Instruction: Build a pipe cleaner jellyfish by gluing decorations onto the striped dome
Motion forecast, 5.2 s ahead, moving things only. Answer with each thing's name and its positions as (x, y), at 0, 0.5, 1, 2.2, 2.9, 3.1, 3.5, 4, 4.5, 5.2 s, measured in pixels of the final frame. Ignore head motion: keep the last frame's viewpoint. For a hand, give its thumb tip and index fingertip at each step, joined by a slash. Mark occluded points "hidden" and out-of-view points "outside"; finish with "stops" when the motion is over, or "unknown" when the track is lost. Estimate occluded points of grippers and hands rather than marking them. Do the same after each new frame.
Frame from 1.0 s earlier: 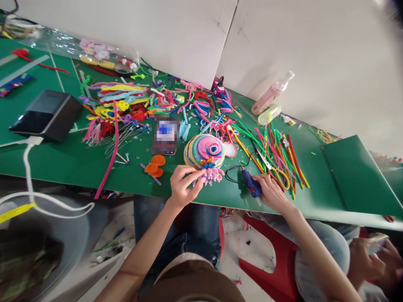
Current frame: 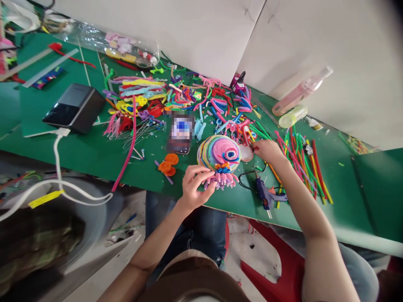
long pink pipe cleaner: (132, 146) (132, 146) (132, 146) (132, 146) (132, 146) (132, 146) (132, 146) (132, 146) (132, 146) (131, 111)
left hand: (214, 180)/(215, 174) (208, 184)/(210, 182) (213, 205)/(221, 204) (212, 175)/(217, 172) (209, 180)/(218, 172) (212, 182)/(219, 172) (213, 183)/(219, 172) (212, 183)/(217, 170) (181, 138)/(178, 129) (137, 134)/(135, 128)
right hand: (255, 150)/(252, 150) (261, 165)/(270, 161) (221, 202)/(238, 201) (230, 184)/(233, 184) (226, 182)/(231, 169) (225, 182)/(230, 167) (224, 182)/(230, 167) (225, 182)/(233, 167) (238, 191)/(243, 183) (238, 189)/(240, 183)

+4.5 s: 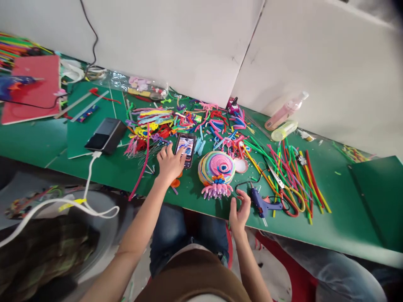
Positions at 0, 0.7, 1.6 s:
long pink pipe cleaner: (145, 164) (146, 135) (117, 148)
left hand: (185, 155)/(183, 146) (150, 152)/(148, 147) (153, 146)/(151, 147)

